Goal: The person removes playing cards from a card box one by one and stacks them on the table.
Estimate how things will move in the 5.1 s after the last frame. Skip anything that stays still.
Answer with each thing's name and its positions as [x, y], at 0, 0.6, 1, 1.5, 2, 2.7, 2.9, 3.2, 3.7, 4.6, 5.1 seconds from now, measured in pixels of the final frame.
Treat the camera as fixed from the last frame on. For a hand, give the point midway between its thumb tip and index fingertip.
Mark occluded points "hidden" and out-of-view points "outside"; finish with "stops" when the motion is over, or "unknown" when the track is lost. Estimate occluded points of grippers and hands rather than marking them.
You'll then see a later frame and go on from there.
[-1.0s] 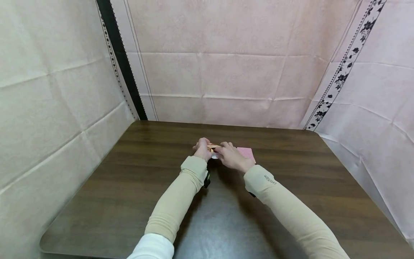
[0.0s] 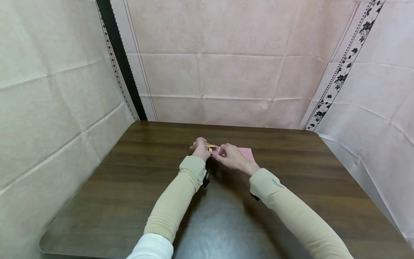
pink playing card: [216, 153] [229, 149] [241, 152] [240, 152] [248, 153] [248, 153] [248, 153] [248, 153] hidden hidden hidden
pink playing card: hidden hidden hidden hidden hidden [218, 151] [218, 152] [219, 153] [238, 149] [240, 152] [248, 153]
right hand: [216, 157] [231, 155] [242, 154] [241, 157] [220, 152] [220, 153] [218, 155] [218, 158] [238, 153] [241, 156] [218, 153]

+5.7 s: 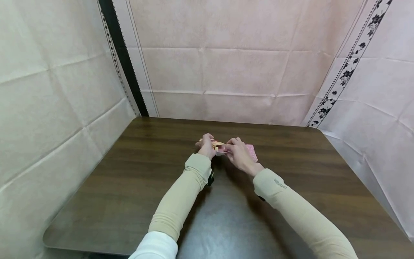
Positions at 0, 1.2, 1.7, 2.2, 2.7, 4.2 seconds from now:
pink playing card: [221, 150] [242, 147] [242, 149] [245, 150] [248, 151] hidden
left hand: [206, 140] [197, 137] [199, 137] [201, 137] [211, 138] [200, 141]
right hand: [223, 152] [243, 150] [243, 152] [234, 145] [218, 152] [242, 150]

